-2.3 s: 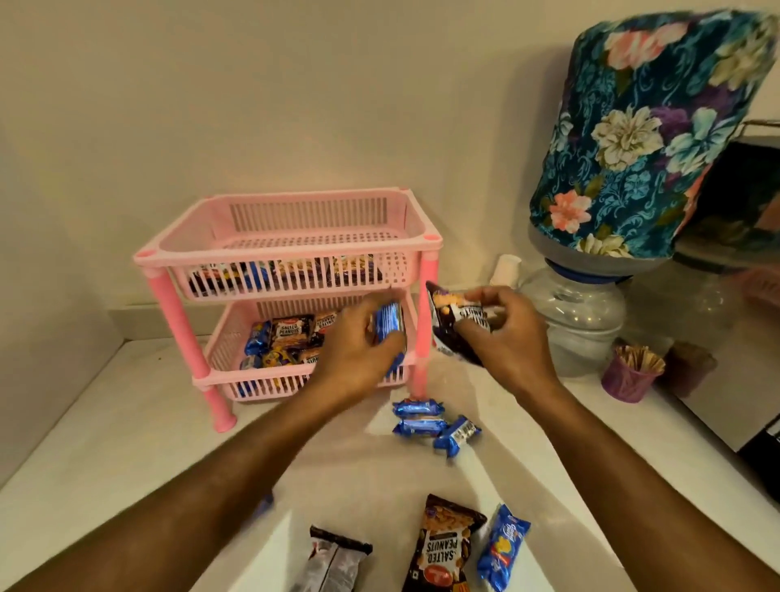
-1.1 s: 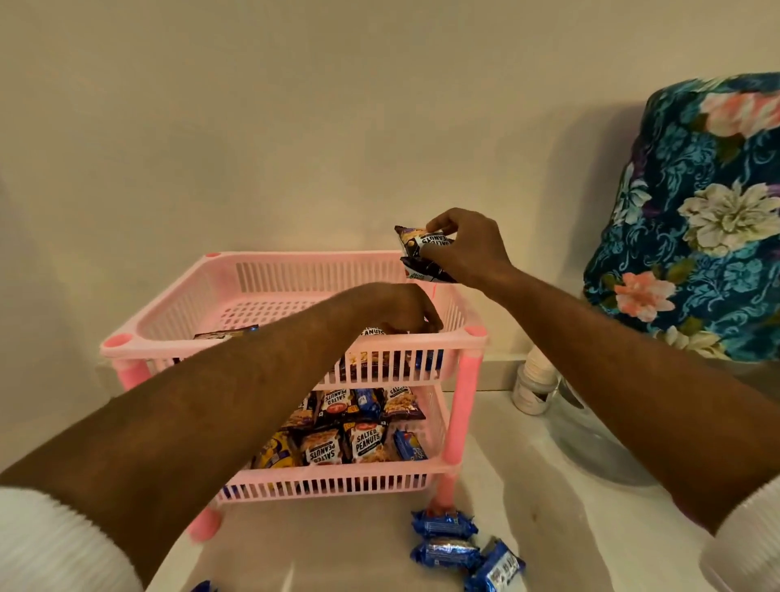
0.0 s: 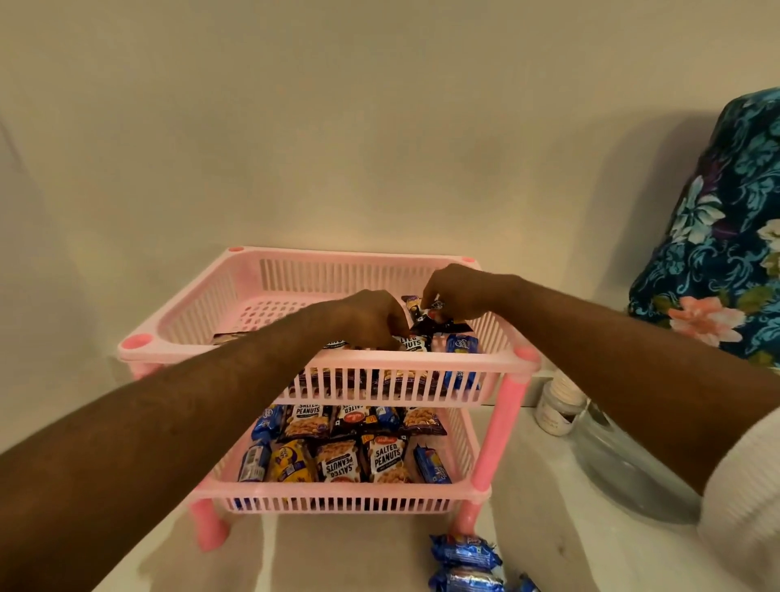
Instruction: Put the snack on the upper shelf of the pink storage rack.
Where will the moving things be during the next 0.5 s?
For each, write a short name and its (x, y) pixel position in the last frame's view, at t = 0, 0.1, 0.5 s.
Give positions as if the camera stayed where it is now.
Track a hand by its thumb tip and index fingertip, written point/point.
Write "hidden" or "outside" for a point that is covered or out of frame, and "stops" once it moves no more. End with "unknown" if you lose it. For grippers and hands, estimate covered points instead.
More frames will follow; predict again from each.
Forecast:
left hand: (402, 344)/(409, 333) (403, 345)/(408, 333) (409, 325)/(411, 317)

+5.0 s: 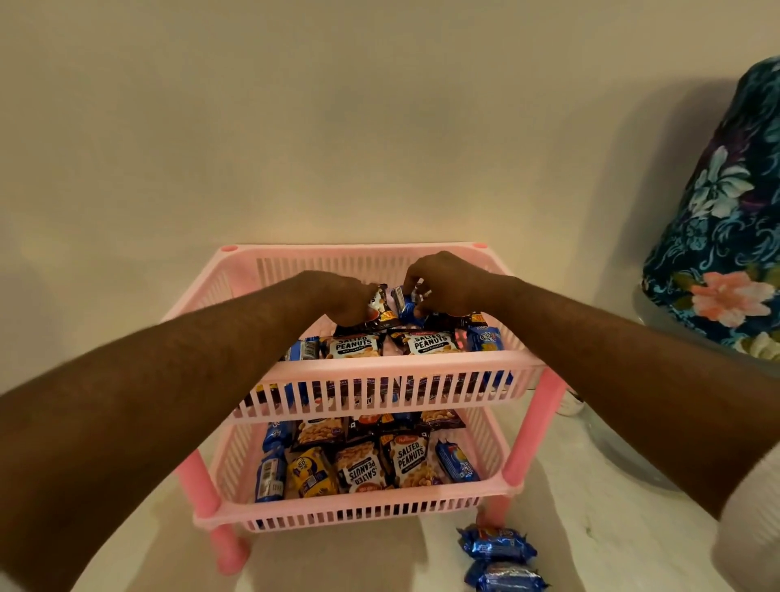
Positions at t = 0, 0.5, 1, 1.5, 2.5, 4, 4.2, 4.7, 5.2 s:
salted peanuts packet: outside outside outside outside outside (275, 299) (275, 313) stops
blue biscuit packet: outside outside outside outside outside (313, 291) (314, 317) (305, 315) (306, 312)
left hand: (373, 310)/(371, 278) (412, 300)/(409, 279) (536, 564)/(548, 521) outside outside (263, 285)/(280, 236) (260, 303)/(275, 277) (267, 325)/(286, 285) (268, 312)/(276, 285)
right hand: (416, 315)/(407, 294) (435, 300)/(434, 282) (590, 546)/(584, 526) outside outside (291, 294)/(312, 263) (288, 301)/(308, 294) (307, 305)/(316, 295) (315, 307)/(317, 290)

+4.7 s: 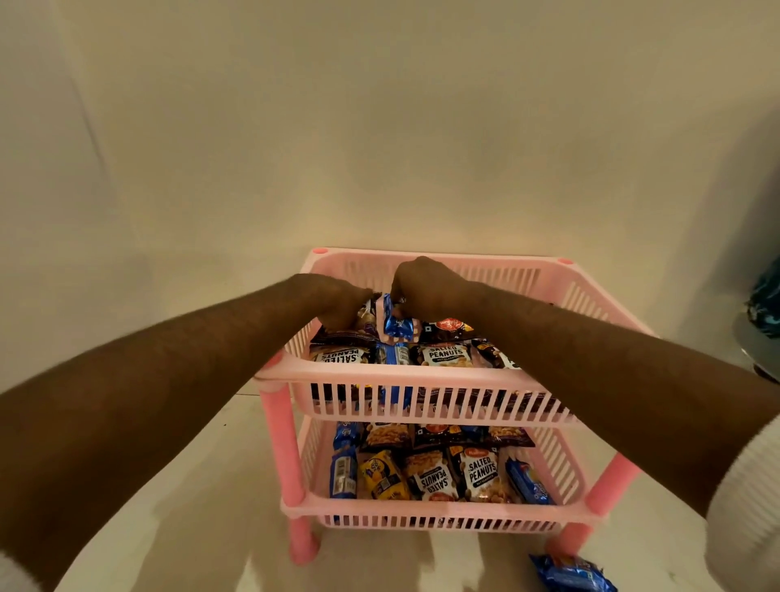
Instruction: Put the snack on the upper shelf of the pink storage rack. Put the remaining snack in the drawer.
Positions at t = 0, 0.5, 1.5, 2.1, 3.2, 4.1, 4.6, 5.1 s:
left hand: (355, 326)/(371, 289) (359, 314)/(364, 288) (513, 511)/(525, 426) outside outside outside outside outside
right hand: (395, 310)/(402, 300) (405, 313)/(405, 296) (552, 474)/(542, 446) outside outside outside unknown

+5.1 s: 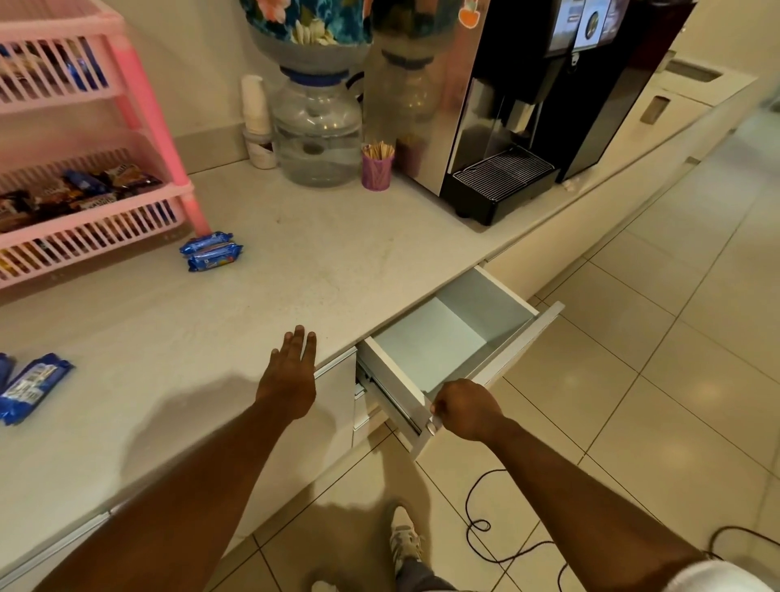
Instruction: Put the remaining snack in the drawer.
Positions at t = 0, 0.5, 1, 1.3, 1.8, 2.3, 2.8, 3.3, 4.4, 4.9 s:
blue biscuit packet: (32, 388) (32, 388) (32, 388) (32, 388) (32, 388) (24, 375) (37, 362) (176, 298) (442, 337) (447, 384)
blue biscuit packet: (214, 258) (214, 258) (214, 258) (214, 258) (214, 258) (207, 260) (209, 276) (244, 268) (460, 336) (455, 382)
left hand: (304, 370)/(308, 332) (299, 378)/(306, 335) (308, 366)/(305, 329) (275, 361)/(260, 332) (120, 363)/(88, 335) (61, 377)/(39, 361) (74, 355)/(64, 338) (167, 284)/(169, 279) (457, 351)/(438, 323) (439, 369)/(420, 374)
right hand: (435, 404)/(442, 417) (451, 431)/(450, 434) (425, 381)/(422, 384) (359, 341)/(352, 326) (239, 297)/(233, 274) (216, 269)/(209, 247) (208, 278)/(206, 264) (234, 267)/(246, 260) (451, 343)/(457, 335) (458, 383)/(462, 375)

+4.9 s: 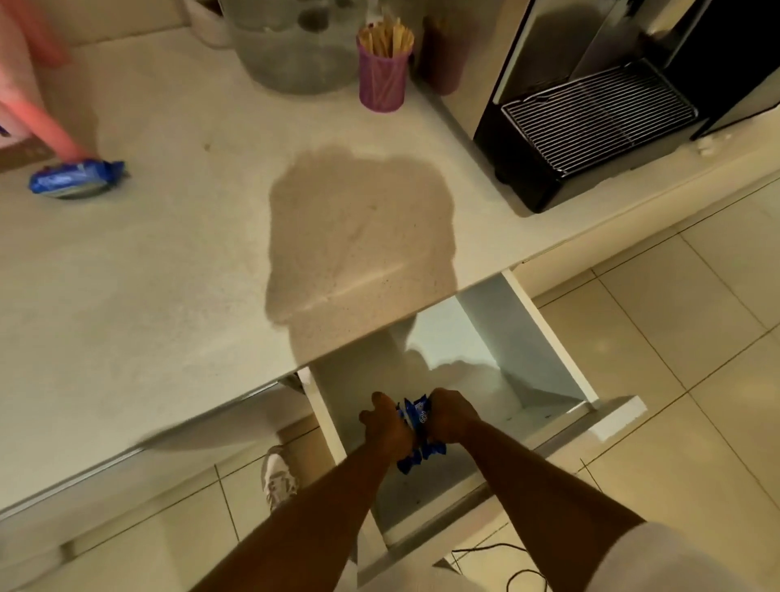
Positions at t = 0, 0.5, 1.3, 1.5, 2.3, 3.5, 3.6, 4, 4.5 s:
blue biscuit packet: (407, 439) (377, 445) (384, 453) stops
blue biscuit packet: (425, 427) (421, 431) (413, 440) stops
blue biscuit packet: outside outside outside outside outside outside outside outside (237, 361)
blue biscuit packet: (77, 178) (77, 178) (77, 178) (77, 178) (77, 178) (80, 220) (69, 223) (78, 256) (277, 324)
left hand: (405, 410)/(382, 403) (382, 420)/(361, 425) (389, 425)/(377, 401) (371, 397)/(381, 378) outside outside outside outside (241, 354)/(227, 321)
right hand: (429, 431)/(436, 423) (420, 439)/(428, 410) (425, 435)/(433, 404) (412, 411)/(407, 399) (112, 297)/(98, 279) (66, 238)/(58, 203) (47, 244)/(45, 213) (34, 268)/(64, 240) (268, 324)/(268, 307)

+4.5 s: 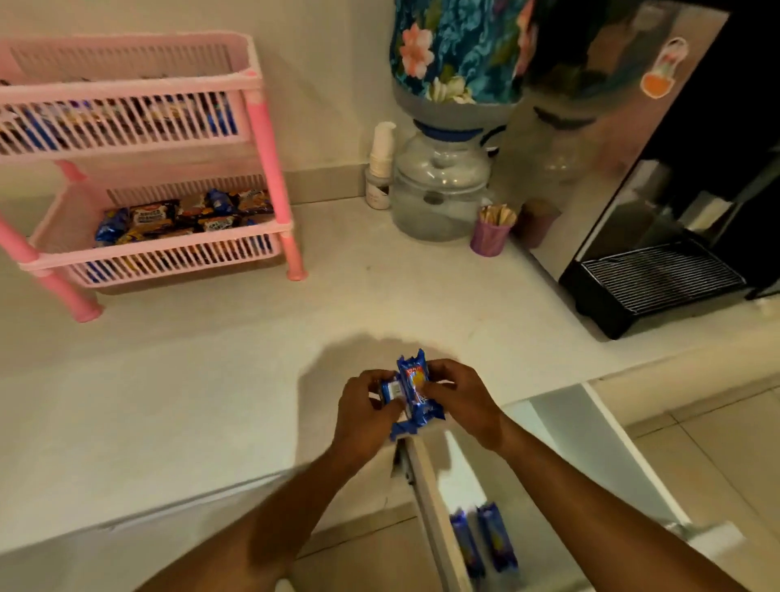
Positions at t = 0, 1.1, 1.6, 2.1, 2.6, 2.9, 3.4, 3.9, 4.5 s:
blue biscuit packet: (396, 405) (527, 513) (524, 524) (532, 524) (528, 531) stops
blue biscuit packet: (418, 387) (557, 520) (543, 523) (547, 520) (555, 524) stops
white drawer: (548, 494) (548, 494) (548, 494) (548, 494) (548, 494) (552, 501) (550, 514) (540, 495) (519, 436)
left hand: (399, 402)/(393, 377) (527, 514)/(510, 494) (513, 511)/(504, 498) (514, 516)/(511, 504) (505, 532)/(511, 523) outside/(536, 582) outside outside (435, 517)/(444, 498)
right hand: (419, 383)/(417, 373) (551, 508)/(561, 507) (552, 510)/(549, 493) (553, 508)/(551, 494) (577, 509)/(572, 489) (596, 561)/(595, 547) outside (582, 581)/(578, 562) (536, 465)/(527, 460)

